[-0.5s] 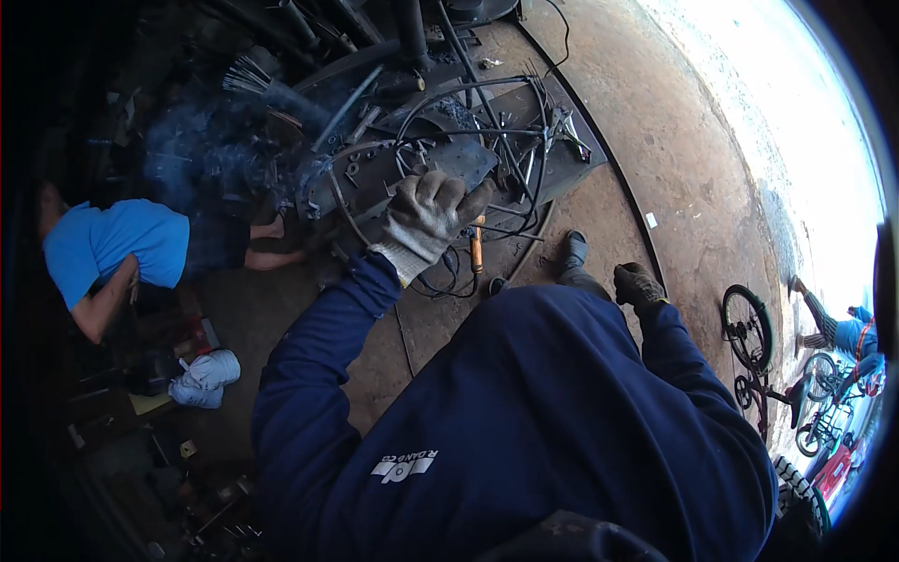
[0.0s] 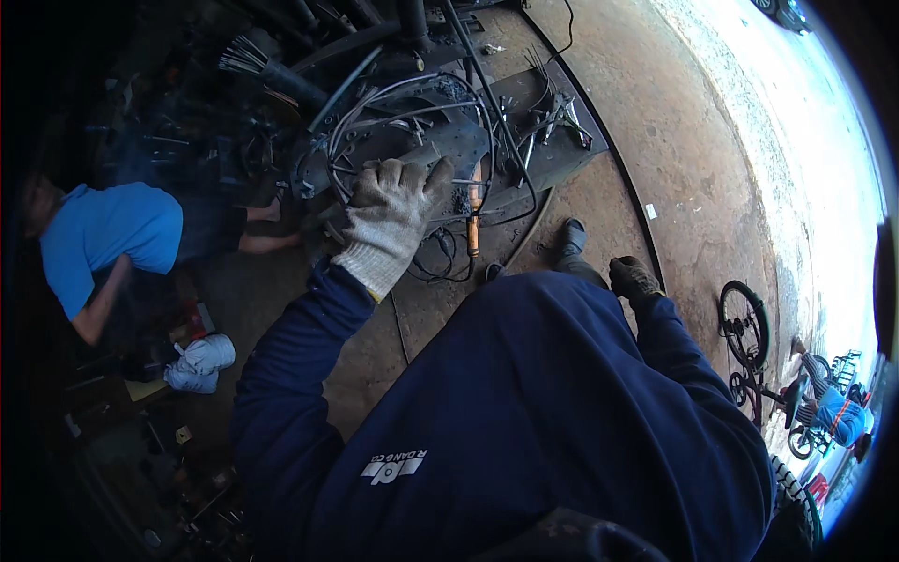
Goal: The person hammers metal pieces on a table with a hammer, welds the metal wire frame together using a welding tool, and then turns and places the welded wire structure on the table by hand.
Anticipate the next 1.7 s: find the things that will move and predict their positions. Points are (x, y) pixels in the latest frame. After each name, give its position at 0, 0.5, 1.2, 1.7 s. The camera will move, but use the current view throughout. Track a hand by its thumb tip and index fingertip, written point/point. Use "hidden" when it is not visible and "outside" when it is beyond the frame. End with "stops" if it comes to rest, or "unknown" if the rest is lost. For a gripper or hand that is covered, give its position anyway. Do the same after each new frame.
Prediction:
welded metal wire frame: (410, 145) (403, 155) (395, 163) (395, 163)
left hand: (421, 200)/(451, 160) (418, 209)/(444, 167) (493, 279)/(485, 267) (479, 186)/(434, 173)
right hand: (612, 260)/(611, 265) (613, 264)/(610, 272) (617, 308)/(618, 317) (637, 353)/(638, 356)

